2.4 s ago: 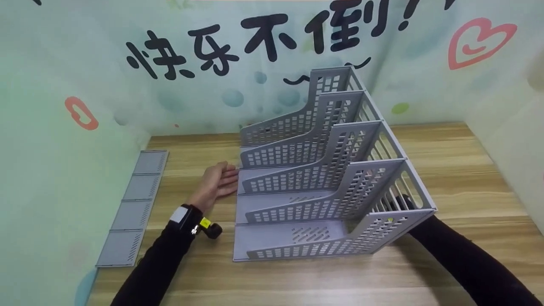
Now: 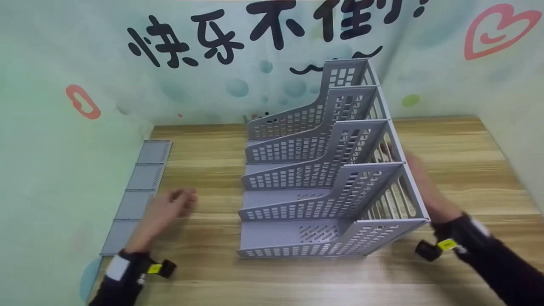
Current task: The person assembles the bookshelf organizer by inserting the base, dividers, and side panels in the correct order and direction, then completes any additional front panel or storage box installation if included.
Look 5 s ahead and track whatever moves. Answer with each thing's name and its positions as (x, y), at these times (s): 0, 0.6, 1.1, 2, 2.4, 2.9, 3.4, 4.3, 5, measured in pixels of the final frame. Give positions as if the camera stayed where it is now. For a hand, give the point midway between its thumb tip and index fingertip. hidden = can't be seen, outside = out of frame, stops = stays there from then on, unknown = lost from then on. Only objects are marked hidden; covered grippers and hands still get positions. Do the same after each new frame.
gray slotted file organizer: (327, 170) (329, 169) (333, 164) (303, 165) stops
long gray front panel: (139, 194) (139, 194) (139, 194) (139, 194) (139, 194) (139, 194) (147, 195) (151, 194) (154, 198)
left hand: (195, 187) (224, 190) (228, 189) (244, 157) (246, 151) (242, 159) (158, 171) (147, 190) (152, 194)

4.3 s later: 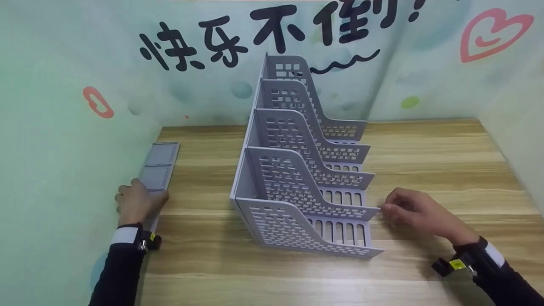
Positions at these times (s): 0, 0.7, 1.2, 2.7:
long gray front panel: (154, 189) (157, 192) (161, 193) (226, 60)
left hand: (151, 185) (155, 189) (152, 186) (209, 41)
right hand: (383, 203) (392, 195) (392, 196) (406, 120)

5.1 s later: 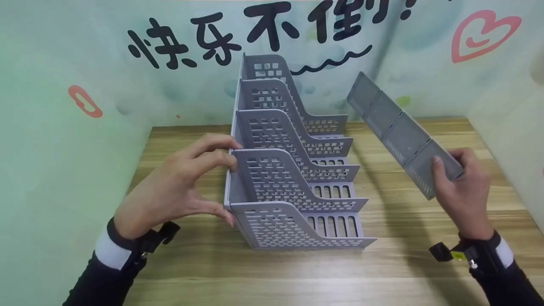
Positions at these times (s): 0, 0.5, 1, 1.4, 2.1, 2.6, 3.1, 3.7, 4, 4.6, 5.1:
long gray front panel: (400, 134) (393, 144) (392, 147) (392, 147) (384, 148) (374, 150) (370, 151) stops
left hand: (235, 191) (234, 185) (235, 185) (236, 185) (241, 178) (242, 177) stops
right hand: (438, 152) (427, 164) (425, 170) (426, 170) (415, 169) (398, 172) (391, 174) (391, 173) (392, 174) (388, 178) (386, 177)

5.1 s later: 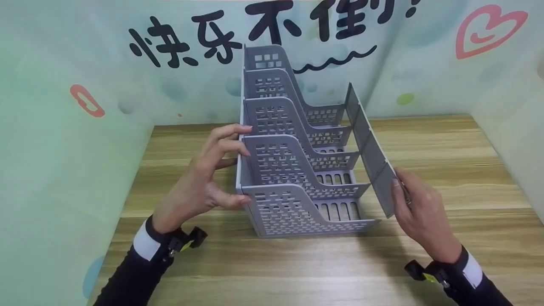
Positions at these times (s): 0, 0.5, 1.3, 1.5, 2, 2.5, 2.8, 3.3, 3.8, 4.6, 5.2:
left hand: (250, 171) (283, 217) (356, 226) (359, 226) (359, 227) (364, 223) (369, 215) (368, 216) (358, 211) (357, 215) (356, 216)

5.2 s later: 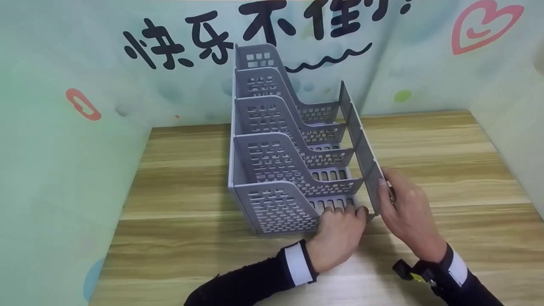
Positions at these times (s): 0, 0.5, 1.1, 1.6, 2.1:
left hand: (354, 213) (357, 216) (220, 178) (249, 189) (246, 189)
right hand: (376, 170) (376, 171) (373, 164) (370, 165) (364, 169)

